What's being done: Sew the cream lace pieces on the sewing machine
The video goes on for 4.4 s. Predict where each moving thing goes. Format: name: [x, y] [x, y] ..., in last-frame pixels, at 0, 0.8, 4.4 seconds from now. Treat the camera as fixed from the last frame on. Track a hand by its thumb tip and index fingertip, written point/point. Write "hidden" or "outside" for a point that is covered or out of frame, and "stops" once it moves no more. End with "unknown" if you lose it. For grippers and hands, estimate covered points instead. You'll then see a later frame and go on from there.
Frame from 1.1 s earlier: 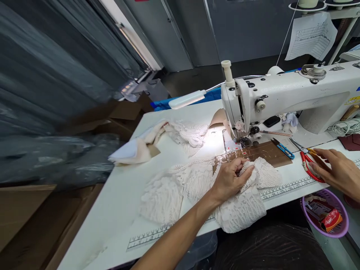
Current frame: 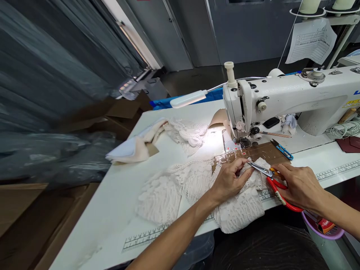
red and yellow handled scissors: [274, 180] [303, 155] hidden
left hand: [251, 168]/[252, 165] [254, 167]/[250, 151] [56, 40]/[67, 52]
right hand: [273, 178]/[272, 172] [304, 156]/[303, 149] [214, 164]/[209, 171]

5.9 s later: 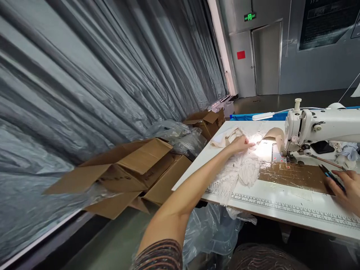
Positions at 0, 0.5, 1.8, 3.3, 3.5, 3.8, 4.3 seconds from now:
blue thread snips: [334, 179] [318, 181] [257, 165] hidden hidden hidden outside
strip of white lace scraps: [232, 173] [232, 159] [245, 174] [186, 152] [187, 131] [231, 134] [284, 169]
left hand: [253, 147]/[247, 146] [238, 136]/[234, 134] [249, 171]/[256, 159] [184, 117]/[183, 111] [185, 84]/[184, 67] outside/[193, 9] [267, 151]/[263, 115]
right hand: [327, 178]/[329, 177] [320, 180]/[323, 194] [256, 161]/[256, 173] unknown

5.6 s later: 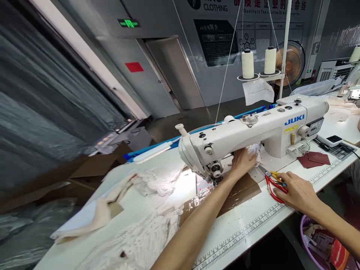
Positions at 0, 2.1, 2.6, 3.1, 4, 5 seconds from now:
cream lace cup piece: [157, 182] [157, 182] [147, 186] [177, 251] [219, 244] [216, 243]
left hand: [255, 154]/[251, 148] [87, 269]/[105, 239] outside/[70, 242] [155, 235]/[183, 194] [215, 228]/[225, 214] [213, 215]/[215, 220]

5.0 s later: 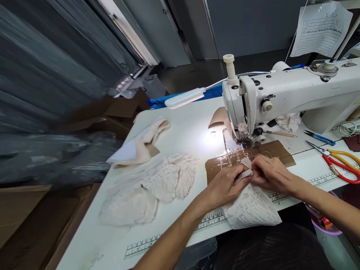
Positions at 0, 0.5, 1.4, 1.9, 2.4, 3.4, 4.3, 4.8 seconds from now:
red and yellow handled scissors: [336, 160] [329, 157] [281, 184] [278, 187] [294, 192] [322, 165] stops
cream lace cup piece: [250, 199] [259, 195] [258, 197] [257, 196] [257, 197] [234, 206] [237, 199] [234, 181]
left hand: [249, 176]/[250, 180] [254, 177]/[252, 178] [254, 179]/[255, 176] [254, 178]/[255, 176] [254, 178]/[254, 172] [229, 193]/[235, 179] [231, 193]/[237, 189] [209, 176]/[214, 173]
right hand: [253, 171]/[251, 171] [327, 153]/[325, 151] [276, 190]/[274, 171] [269, 194]/[277, 177] [278, 185]/[282, 180] [247, 191]/[236, 184] [252, 186]/[247, 194] [284, 255]/[266, 236]

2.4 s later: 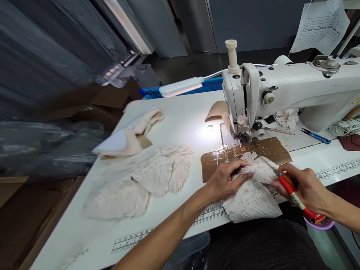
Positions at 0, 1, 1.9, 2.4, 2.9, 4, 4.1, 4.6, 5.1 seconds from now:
red and yellow handled scissors: [290, 187] [318, 160] stops
cream lace cup piece: [253, 191] [229, 196] [233, 189] [226, 172] [182, 261] [164, 175] [164, 171] [166, 165] [166, 165]
left hand: [251, 173]/[251, 167] [225, 186]/[232, 173] [227, 186]/[234, 183] [205, 169]/[211, 165] [176, 251]/[182, 244] [158, 163]/[154, 150] [155, 160]/[152, 146] [98, 171]/[111, 170] [160, 166]/[171, 159]
right hand: [275, 180]/[278, 176] [244, 185]/[233, 178] [249, 180]/[244, 188] [278, 247]/[261, 230] [206, 229]/[192, 241] [162, 163]/[158, 147] [168, 157]/[166, 143] [246, 174]/[238, 171] [235, 179]/[233, 179]

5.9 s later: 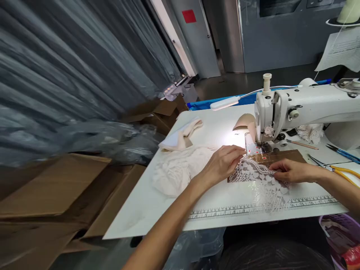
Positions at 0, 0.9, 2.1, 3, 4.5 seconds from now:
thin flat cream lace panel: [260, 180] [268, 170] [248, 174] [253, 173] [250, 172]
left hand: [240, 155]/[247, 153] [252, 160]/[260, 160] [245, 166]/[245, 155] [254, 171]/[250, 159] [253, 188]/[252, 191]
right hand: [272, 179]/[273, 182] [281, 163]/[276, 161] [270, 163]/[262, 157] [269, 169]/[261, 162] [267, 163]/[256, 157]

